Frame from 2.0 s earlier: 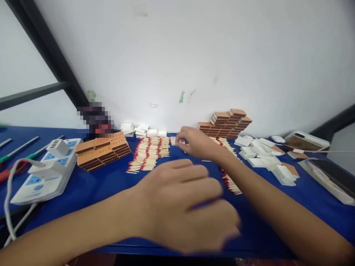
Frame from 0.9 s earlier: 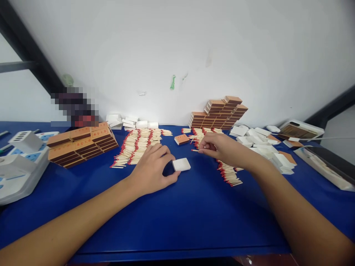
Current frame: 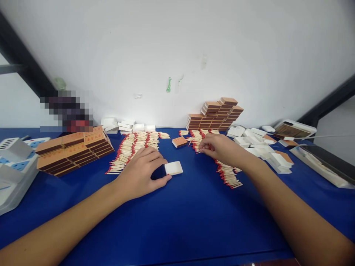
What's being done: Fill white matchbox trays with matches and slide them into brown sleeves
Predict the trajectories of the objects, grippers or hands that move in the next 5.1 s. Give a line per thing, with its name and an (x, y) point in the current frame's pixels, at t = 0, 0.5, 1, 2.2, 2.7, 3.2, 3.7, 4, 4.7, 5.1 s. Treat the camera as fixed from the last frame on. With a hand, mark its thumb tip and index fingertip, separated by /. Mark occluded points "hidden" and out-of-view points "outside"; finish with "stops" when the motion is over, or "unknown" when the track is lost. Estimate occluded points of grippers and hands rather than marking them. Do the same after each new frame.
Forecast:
red-tipped match: hidden hidden (200, 154) (200, 154) (190, 156) (172, 174) hidden hidden hidden hidden
red-tipped match: hidden hidden hidden hidden hidden hidden hidden (202, 151) (185, 157) (173, 172)
right hand: (203, 149)/(201, 153) (204, 152)/(204, 155) (203, 151)/(203, 154) (203, 152)/(203, 155) (192, 156)/(196, 159) (177, 169)/(178, 172) (203, 150)/(202, 153) (203, 150)/(203, 153) (189, 158)/(193, 160) (180, 166)/(181, 170)

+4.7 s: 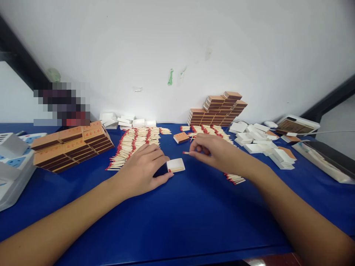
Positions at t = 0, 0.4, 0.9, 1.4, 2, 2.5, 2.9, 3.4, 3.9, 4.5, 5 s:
red-tipped match: (187, 153) (175, 168) hidden hidden hidden hidden hidden hidden hidden hidden hidden
red-tipped match: hidden hidden hidden hidden hidden hidden hidden (201, 147) (185, 154) hidden hidden
right hand: (192, 153)/(195, 156) (182, 162)/(183, 166) (206, 145)/(204, 149) (203, 147)/(206, 149) (203, 144)/(202, 147) (203, 144)/(203, 147) (202, 145)/(203, 148) (201, 144)/(202, 147) (186, 154)/(190, 157) (201, 142)/(201, 146) (203, 145)/(206, 147)

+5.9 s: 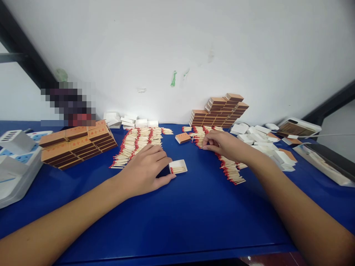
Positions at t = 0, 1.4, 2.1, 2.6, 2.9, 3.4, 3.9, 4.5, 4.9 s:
red-tipped match: hidden hidden (201, 147) (176, 166) (177, 167) hidden hidden hidden hidden
red-tipped match: hidden hidden hidden hidden hidden hidden (201, 146) (176, 167) hidden
right hand: (202, 146)/(205, 148) (203, 142)/(203, 146) (201, 145)/(204, 148) (182, 164)/(182, 167) (180, 161)/(182, 163) (202, 144)/(201, 147) (202, 144)/(206, 148) (180, 165)/(181, 167) (202, 142)/(203, 145)

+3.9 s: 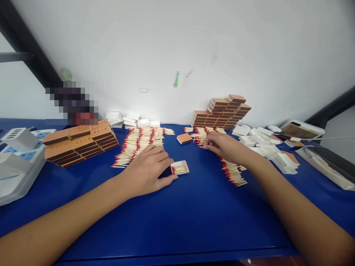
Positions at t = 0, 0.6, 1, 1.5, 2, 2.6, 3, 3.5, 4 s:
red-tipped match: (203, 147) (178, 167) hidden hidden hidden hidden hidden hidden hidden
right hand: (203, 145)/(207, 149) (181, 165)/(183, 168) (204, 143)/(205, 146) (203, 144)/(204, 147) (203, 144)/(203, 146) (202, 144)/(201, 147) (198, 146)/(202, 150) (187, 159)/(187, 162) (203, 143)/(203, 146)

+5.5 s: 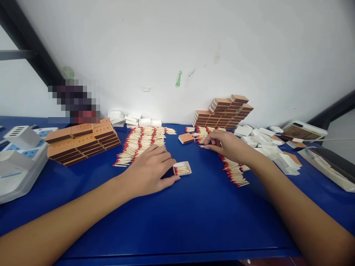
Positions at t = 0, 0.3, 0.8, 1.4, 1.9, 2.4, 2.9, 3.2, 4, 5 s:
red-tipped match: (204, 147) (203, 147) (179, 168) hidden hidden hidden hidden hidden hidden hidden
right hand: (204, 145)/(207, 148) (204, 145)/(207, 148) (185, 167)/(185, 170) (206, 144)/(206, 146) (208, 143)/(209, 147) (207, 143)/(206, 145) (206, 143)/(206, 146) (205, 142)/(205, 146) (199, 146)/(202, 149) (198, 139)/(199, 144)

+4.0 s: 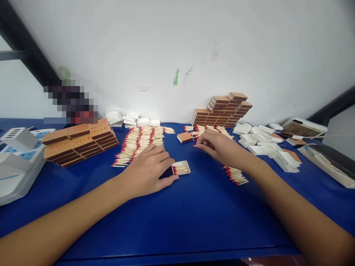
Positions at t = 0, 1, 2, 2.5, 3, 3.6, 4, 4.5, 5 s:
right hand: (197, 145)/(200, 148) (196, 138)/(198, 143) (204, 142)/(206, 145) (205, 142)/(204, 143) (204, 142)/(207, 145) (204, 143)/(206, 146) (199, 144)/(203, 148) (190, 154)/(191, 157) (204, 142)/(203, 143)

